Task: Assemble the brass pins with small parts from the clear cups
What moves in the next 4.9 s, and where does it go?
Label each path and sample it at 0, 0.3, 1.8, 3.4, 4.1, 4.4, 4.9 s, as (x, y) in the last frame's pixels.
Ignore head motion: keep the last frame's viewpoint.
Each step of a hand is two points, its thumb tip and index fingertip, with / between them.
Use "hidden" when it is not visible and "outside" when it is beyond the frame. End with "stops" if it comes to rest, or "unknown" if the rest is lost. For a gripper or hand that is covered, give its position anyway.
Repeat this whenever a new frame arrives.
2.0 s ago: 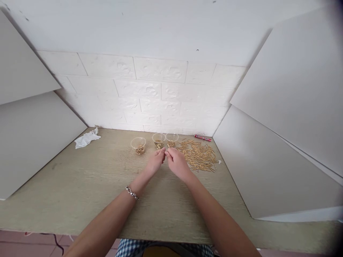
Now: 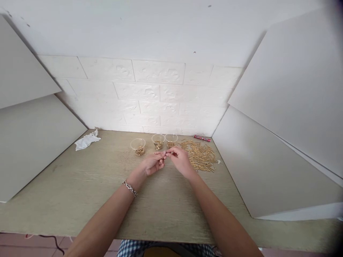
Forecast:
left hand: (166, 153)/(165, 154) (166, 151)/(164, 152) (169, 151)/(168, 154) (160, 159)/(161, 161) (161, 160)/(162, 163) (160, 159)/(162, 162) (169, 151)/(170, 153)
right hand: (168, 154)/(166, 154) (169, 150)/(169, 151) (171, 150)/(173, 150) (172, 150)/(173, 150) unknown

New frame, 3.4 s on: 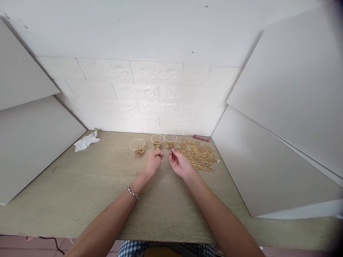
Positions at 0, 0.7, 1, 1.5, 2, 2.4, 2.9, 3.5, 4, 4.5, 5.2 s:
left hand: (160, 159)/(160, 161) (160, 160)/(161, 163) (160, 159)/(161, 162) (168, 151)/(170, 153) (168, 152)/(170, 153) (167, 152)/(168, 154) (167, 153)/(168, 157) (168, 152)/(167, 155) (168, 152)/(168, 155) (168, 152)/(169, 155) (166, 154)/(167, 158)

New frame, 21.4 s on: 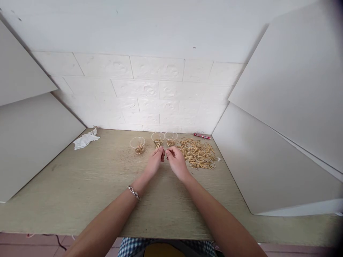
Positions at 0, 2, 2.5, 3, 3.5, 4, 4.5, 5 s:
left hand: (164, 146)/(164, 155) (168, 149)/(166, 159) (168, 149)/(165, 158) (168, 149)/(166, 159) (169, 149)/(168, 158) (169, 150)/(171, 156) (167, 149)/(167, 158) (167, 148)/(170, 152)

